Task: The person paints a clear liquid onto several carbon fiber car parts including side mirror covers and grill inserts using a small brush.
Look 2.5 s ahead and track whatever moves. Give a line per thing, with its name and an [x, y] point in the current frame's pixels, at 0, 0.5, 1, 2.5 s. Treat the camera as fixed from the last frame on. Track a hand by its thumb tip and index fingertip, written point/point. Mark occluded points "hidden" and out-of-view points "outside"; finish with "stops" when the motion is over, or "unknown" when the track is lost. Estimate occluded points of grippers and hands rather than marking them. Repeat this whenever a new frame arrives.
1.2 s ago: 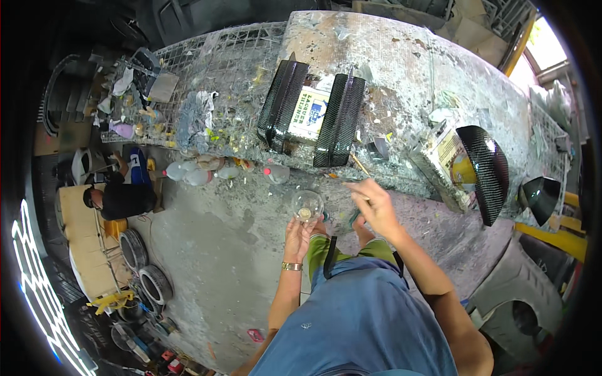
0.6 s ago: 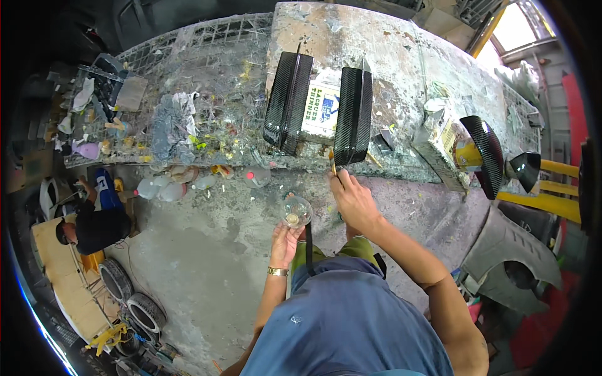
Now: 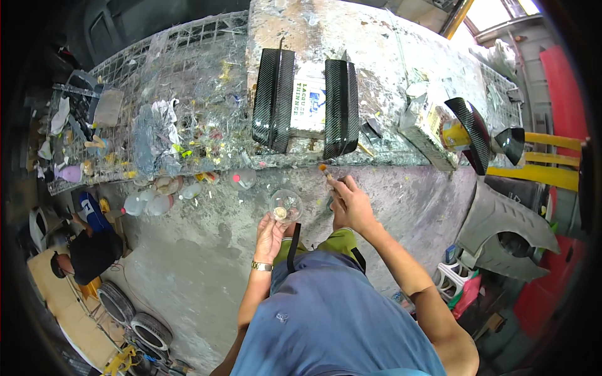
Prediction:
clear plastic cup: [284, 207] [289, 198] [268, 201] [277, 195]
small wooden-handled paintbrush: [332, 181] [356, 188] [335, 180] [292, 188]
left hand: [274, 215]/[277, 207] [274, 207]/[279, 201] [259, 209]/[264, 202] [263, 195]/[264, 187]
right hand: [336, 193]/[333, 179] [366, 196]/[364, 187] [338, 190]/[338, 177] [302, 194]/[294, 183]

